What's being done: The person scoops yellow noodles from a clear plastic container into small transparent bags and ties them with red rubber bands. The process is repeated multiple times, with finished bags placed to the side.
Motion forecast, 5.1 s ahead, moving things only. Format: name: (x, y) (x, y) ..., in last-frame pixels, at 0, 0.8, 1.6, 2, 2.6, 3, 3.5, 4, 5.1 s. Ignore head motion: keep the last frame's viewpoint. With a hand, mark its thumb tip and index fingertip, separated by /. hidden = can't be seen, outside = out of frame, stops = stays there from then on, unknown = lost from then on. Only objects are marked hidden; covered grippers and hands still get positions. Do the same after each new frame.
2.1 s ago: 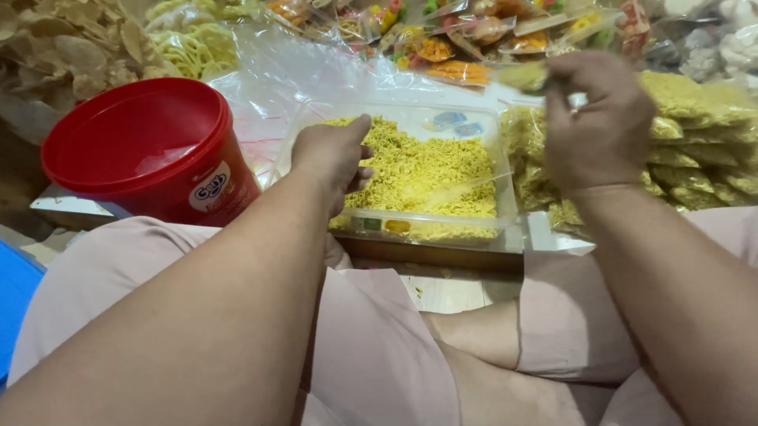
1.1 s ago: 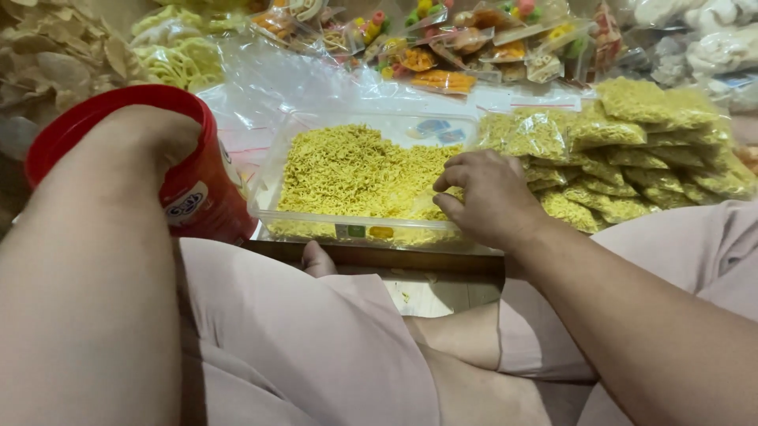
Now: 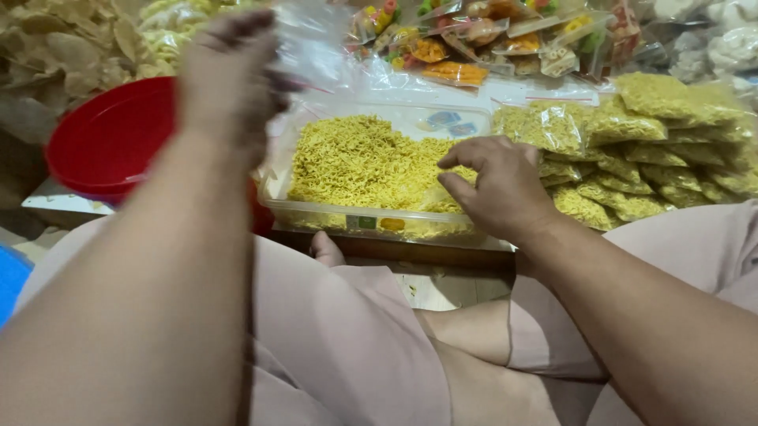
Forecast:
small clear zip bag: (306, 62) (397, 174) (427, 172) (384, 156) hidden hidden hidden (370, 143) (370, 149)
clear plastic spoon: (423, 191) hidden hidden (437, 198) (431, 177) (402, 191) (400, 169) (382, 143) (396, 168)
left hand: (277, 41)/(276, 17) (426, 168)/(371, 133) (432, 192)/(443, 97) (372, 169)/(379, 135) (344, 190)/(342, 191) (376, 209)/(363, 200) (332, 160)/(342, 137) (376, 164)/(366, 122) (372, 162)/(358, 152)
right hand: (438, 176)/(438, 170) (419, 179)/(421, 167) (433, 171)/(416, 154) (467, 174)/(459, 181) (462, 171)/(444, 167) (412, 201)/(409, 200) (422, 168)/(420, 169) (403, 142)/(382, 136) (414, 172)/(403, 167)

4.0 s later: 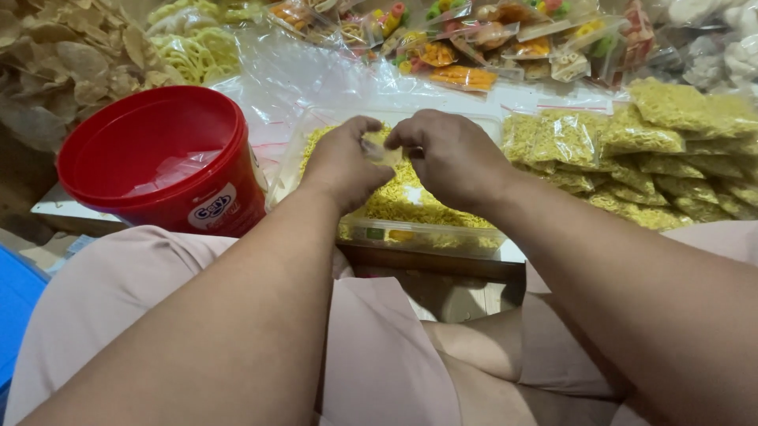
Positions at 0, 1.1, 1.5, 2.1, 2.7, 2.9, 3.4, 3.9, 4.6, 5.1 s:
small clear zip bag: (379, 151) (379, 157) (362, 156) (374, 153) (370, 175) (369, 182) (363, 168) (383, 158) (377, 145) (343, 139)
clear plastic spoon: (392, 151) (404, 175) (407, 170) (390, 154) (434, 164) (410, 185) (415, 179) (400, 166) (393, 134) (433, 173)
left hand: (386, 173)/(375, 130) (380, 171)/(366, 159) (347, 172)/(343, 136) (372, 170)/(359, 122) (343, 185)/(342, 162) (360, 200)/(362, 171) (351, 184)/(350, 150) (378, 177)/(379, 139) (395, 154)/(372, 105) (347, 154)/(330, 125)
right hand: (414, 151)/(392, 145) (423, 179)/(411, 174) (430, 166)/(427, 162) (408, 163)/(399, 157) (459, 178)/(441, 168) (432, 202)/(416, 202) (442, 185)/(433, 182) (421, 168)/(412, 164) (428, 125)/(403, 125) (468, 175)/(446, 169)

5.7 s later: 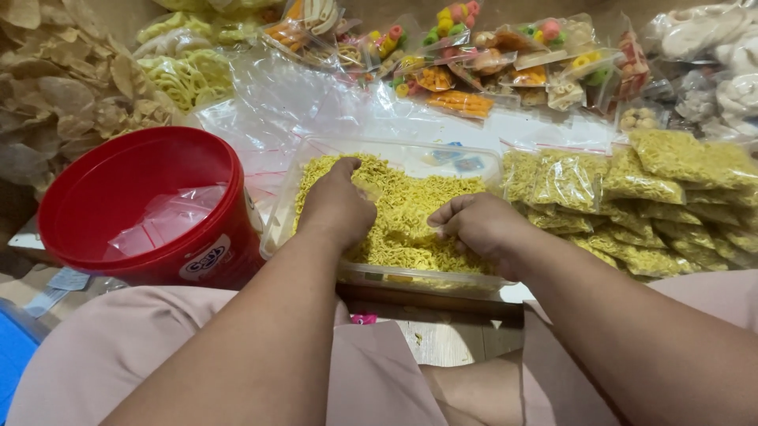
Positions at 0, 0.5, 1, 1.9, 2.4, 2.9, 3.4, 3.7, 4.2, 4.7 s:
small clear zip bag: (368, 193) (388, 195) (386, 193) (432, 218) (439, 235) (453, 238) stops
clear plastic spoon: (419, 221) (407, 193) (401, 183) hidden hidden hidden hidden hidden hidden hidden
left hand: (363, 204)/(356, 170) (386, 218)/(383, 160) (394, 216)/(380, 153) (422, 198)/(416, 188) (439, 218)/(446, 210) (444, 220)/(442, 213) (445, 230)/(445, 225) (445, 233)/(445, 229) (441, 222)/(444, 220) (456, 227)/(454, 223)
right hand: (443, 231)/(434, 228) (435, 199)/(424, 194) (435, 185)/(416, 179) (460, 207)/(454, 197) (452, 213)/(443, 206) (470, 209)/(463, 206) (463, 229)/(457, 220) (461, 228)/(457, 220) (468, 217)/(462, 210) (460, 221)/(455, 216)

